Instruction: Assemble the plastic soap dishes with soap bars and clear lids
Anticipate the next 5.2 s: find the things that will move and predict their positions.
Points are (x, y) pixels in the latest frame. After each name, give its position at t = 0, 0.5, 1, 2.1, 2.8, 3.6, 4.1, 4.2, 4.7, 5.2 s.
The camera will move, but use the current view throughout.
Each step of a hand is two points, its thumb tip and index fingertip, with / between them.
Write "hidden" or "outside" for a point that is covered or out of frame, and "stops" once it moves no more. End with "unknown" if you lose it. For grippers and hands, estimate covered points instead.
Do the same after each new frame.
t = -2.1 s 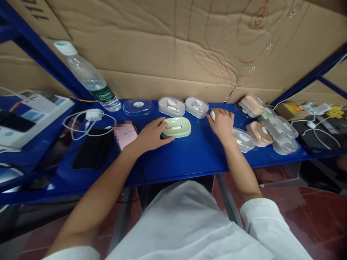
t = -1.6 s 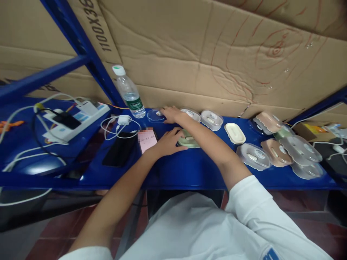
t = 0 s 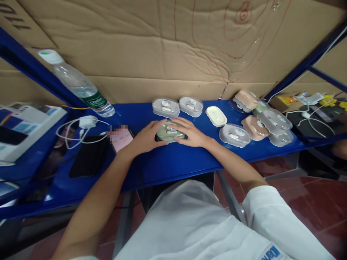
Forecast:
green soap dish: (170, 132) (158, 121) (155, 120) (155, 119) (142, 118) stops
clear plastic lid: (171, 129) (158, 118) (155, 117) (155, 116) (142, 115) stops
grey soap dish with lid: (275, 121) (275, 121) (270, 114) (214, 104) stops
peach soap dish with lid: (246, 100) (246, 100) (246, 100) (244, 100) (193, 118) (176, 121) (174, 118) stops
grey slotted soap dish: hidden hidden hidden hidden (236, 105) (234, 104) (237, 98) (233, 97) (182, 140) (173, 140)
left hand: (169, 143)/(167, 121) (152, 130)/(149, 114) (157, 128)/(158, 117) (157, 128)/(157, 117) (167, 132)/(170, 121) (168, 136)/(173, 127) (168, 137)/(172, 125) (169, 136)/(172, 124) (177, 151)/(178, 146) (172, 153)/(170, 147)
right hand: (174, 140)/(167, 128) (214, 126)/(212, 107) (261, 120)/(274, 109) (242, 101)/(251, 92) (196, 126)/(193, 110) (231, 112)/(237, 98) (235, 107)/(244, 92) (229, 109)/(236, 89) (203, 123)/(199, 116) (236, 105)/(244, 97)

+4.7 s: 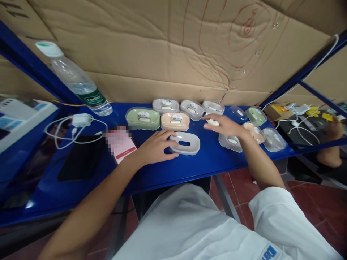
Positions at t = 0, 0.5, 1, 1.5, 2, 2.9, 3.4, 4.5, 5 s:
grey slotted soap dish: (184, 143) (176, 143) (173, 142) (172, 142) (174, 141) (177, 152) stops
clear plastic lid: (237, 113) (240, 111) (202, 134) (202, 137) (202, 137) (202, 137) (202, 137) (178, 151) (177, 151)
cream oval soap dish insert: (213, 123) (213, 123) (213, 123) (213, 120) (210, 119) (177, 167) (177, 157) (174, 156) (174, 156)
left hand: (177, 154)/(177, 149) (172, 157)/(170, 150) (168, 155)/(171, 137) (167, 158)/(169, 148) (169, 156)/(169, 147) (169, 171)/(172, 155) (169, 171)/(173, 157) (170, 168)/(164, 146) (171, 169)/(166, 146)
right hand: (204, 127)/(200, 120) (233, 111)/(240, 104) (199, 146)/(197, 127) (213, 124)/(219, 125) (215, 130)/(214, 127) (187, 167)/(181, 157) (185, 168)/(181, 159) (184, 165)/(175, 158) (180, 166)/(175, 157)

